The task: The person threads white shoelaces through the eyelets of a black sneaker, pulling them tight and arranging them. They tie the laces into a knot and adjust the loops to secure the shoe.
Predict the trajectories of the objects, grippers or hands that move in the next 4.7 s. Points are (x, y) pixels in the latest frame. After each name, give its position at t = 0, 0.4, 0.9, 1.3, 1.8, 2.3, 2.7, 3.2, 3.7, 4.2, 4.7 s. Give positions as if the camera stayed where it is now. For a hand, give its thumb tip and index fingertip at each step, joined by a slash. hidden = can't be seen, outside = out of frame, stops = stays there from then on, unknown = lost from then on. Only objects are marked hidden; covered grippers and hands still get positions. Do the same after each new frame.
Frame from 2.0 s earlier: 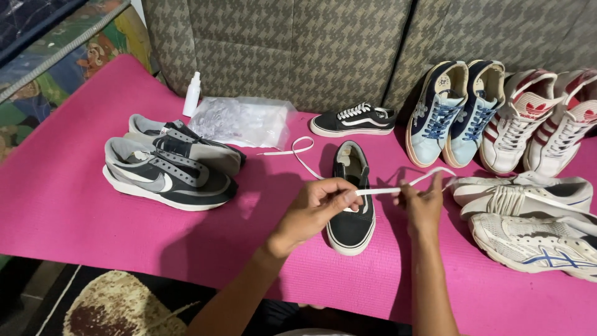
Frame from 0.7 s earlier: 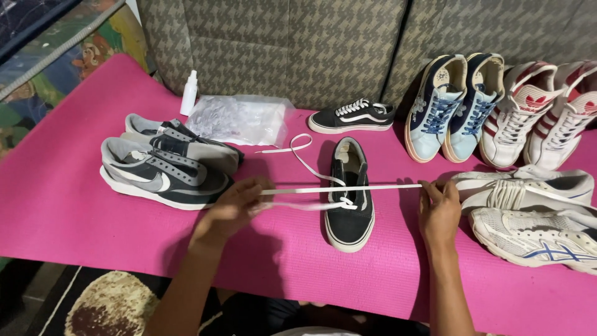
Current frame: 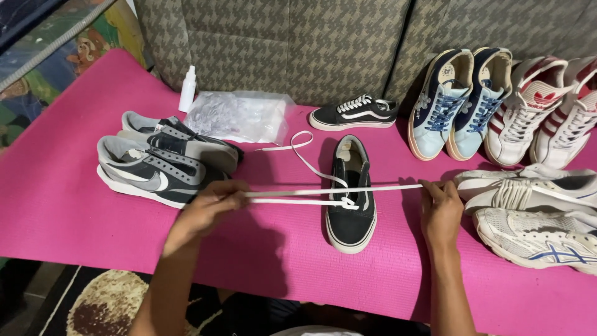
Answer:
white shoelace: (326, 192) (324, 197) (331, 207) (316, 173) (313, 171) (312, 169) (308, 167) (339, 201) (334, 192) (322, 190) (330, 194)
left hand: (246, 191)/(250, 197) (215, 193)/(220, 194) (276, 193)/(279, 186) (351, 197)/(352, 199) (351, 197)/(354, 198) (353, 197)/(354, 199) (352, 195)/(352, 191) (322, 180)/(323, 183) (205, 136)/(207, 136) (227, 147)/(233, 145) (231, 141)/(235, 146)
right hand: (425, 190)/(419, 183) (393, 196)/(392, 190) (374, 204)/(372, 199) (370, 205)/(372, 204) (365, 211)/(368, 211) (362, 208)/(365, 206) (361, 205)/(360, 200) (362, 204)/(363, 200) (364, 209)/(361, 203) (346, 213)/(344, 209) (379, 207)/(373, 203)

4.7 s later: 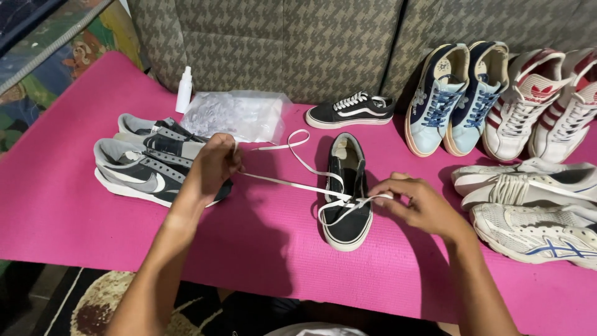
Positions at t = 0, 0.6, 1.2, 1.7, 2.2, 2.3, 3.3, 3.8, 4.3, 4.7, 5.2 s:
left hand: (231, 141)/(235, 146) (232, 144)/(236, 146) (204, 139)/(207, 135) (52, 116)/(51, 112) (262, 191)/(265, 177) (317, 203)/(318, 191) (288, 189)/(290, 204) (289, 186)/(289, 196) (329, 208)/(331, 200) (325, 208)/(327, 202) (325, 208)/(325, 206)
right hand: (381, 205)/(374, 201) (412, 184)/(408, 187) (414, 187)/(409, 187) (364, 202)/(360, 196) (362, 199)/(355, 196) (360, 199)/(351, 194) (362, 197)/(357, 198) (364, 197)/(356, 198) stops

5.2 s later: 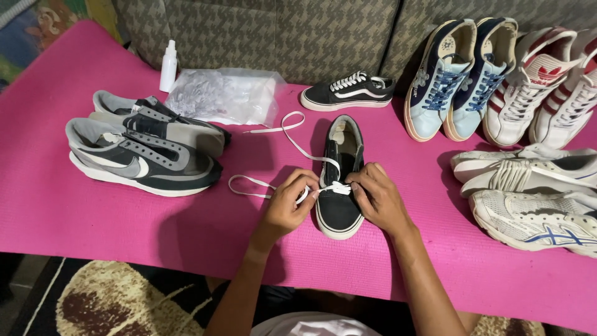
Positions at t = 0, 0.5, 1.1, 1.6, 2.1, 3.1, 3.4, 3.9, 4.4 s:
left hand: (318, 194)/(318, 192) (319, 186)/(321, 183) (316, 174)/(317, 171) (318, 182)/(321, 175) (324, 187)/(333, 177) (330, 195)/(333, 189) (325, 190)/(329, 187) (328, 190)/(323, 192) (334, 195)/(333, 184)
right hand: (354, 184)/(347, 181) (355, 181)/(346, 166) (354, 186)/(346, 173) (350, 188)/(344, 175) (340, 172)/(341, 173) (346, 179)/(338, 171) (342, 191)/(335, 184) (352, 195)/(350, 193) (352, 192)/(350, 192)

